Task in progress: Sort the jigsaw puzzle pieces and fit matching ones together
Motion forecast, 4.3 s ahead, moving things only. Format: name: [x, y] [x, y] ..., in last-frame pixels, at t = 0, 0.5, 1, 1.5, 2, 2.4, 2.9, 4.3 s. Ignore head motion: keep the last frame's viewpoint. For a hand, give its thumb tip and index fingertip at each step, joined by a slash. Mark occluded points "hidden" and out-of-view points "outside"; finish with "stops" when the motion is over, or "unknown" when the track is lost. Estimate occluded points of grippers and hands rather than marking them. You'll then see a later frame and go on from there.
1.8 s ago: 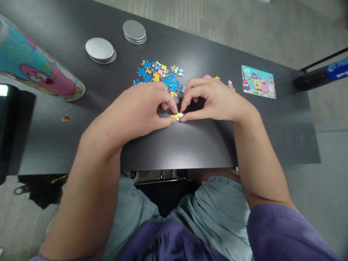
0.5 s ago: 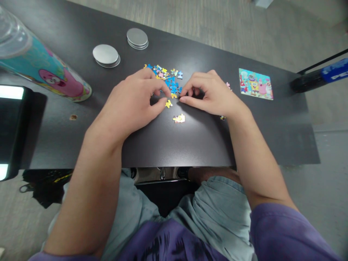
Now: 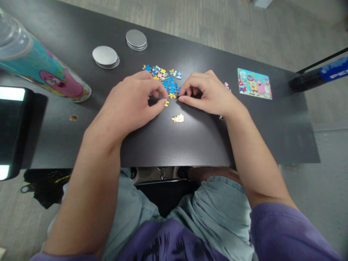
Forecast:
left hand: [160, 100]/[164, 100] [157, 100]/[167, 96] [152, 90]/[162, 87] [136, 88]/[140, 82] [140, 93]/[145, 84] [137, 93]/[146, 81] [143, 96]/[150, 87] [148, 97]/[151, 88]
right hand: [177, 100]/[179, 98] [178, 99]/[179, 98] [180, 97]/[176, 93] [180, 96]/[174, 91] [179, 97]/[173, 91] [179, 96]/[170, 92] [183, 92]/[178, 87] [185, 92]/[187, 91]

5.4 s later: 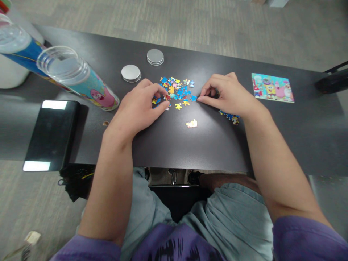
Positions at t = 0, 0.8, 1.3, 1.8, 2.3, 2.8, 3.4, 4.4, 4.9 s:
left hand: [163, 105]/[167, 96] [163, 105]/[167, 96] [163, 107]/[167, 96] [164, 108]/[167, 97] [162, 104]/[165, 96] [165, 109]/[167, 103] [164, 110]/[166, 104] [167, 112]/[166, 104] [166, 113]/[166, 105]

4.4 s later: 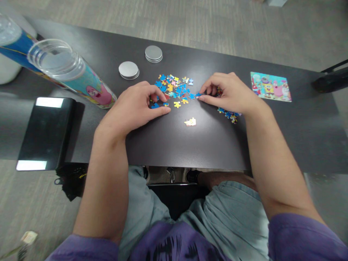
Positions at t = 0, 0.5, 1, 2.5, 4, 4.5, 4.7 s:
multicolored puzzle piece with blue back: [166, 104] [167, 104] [165, 102] [163, 97] [164, 94] stops
left hand: [166, 111]/[165, 103] [165, 111]/[165, 103] [166, 106]/[162, 104] [167, 101]/[167, 98] [166, 100]/[170, 93] stops

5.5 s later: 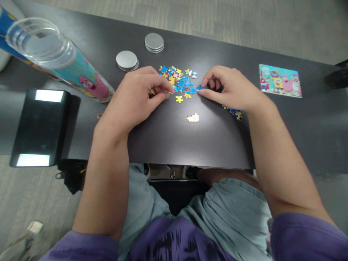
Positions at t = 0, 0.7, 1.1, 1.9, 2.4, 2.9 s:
multicolored puzzle piece with blue back: [167, 92] [172, 95] [176, 99] [176, 98] [175, 105] [175, 104]
left hand: [168, 94]/[174, 93] [173, 101]/[175, 91] [176, 104]/[175, 97] [177, 103]/[187, 94] [176, 112]/[182, 102] [171, 110]/[174, 105]

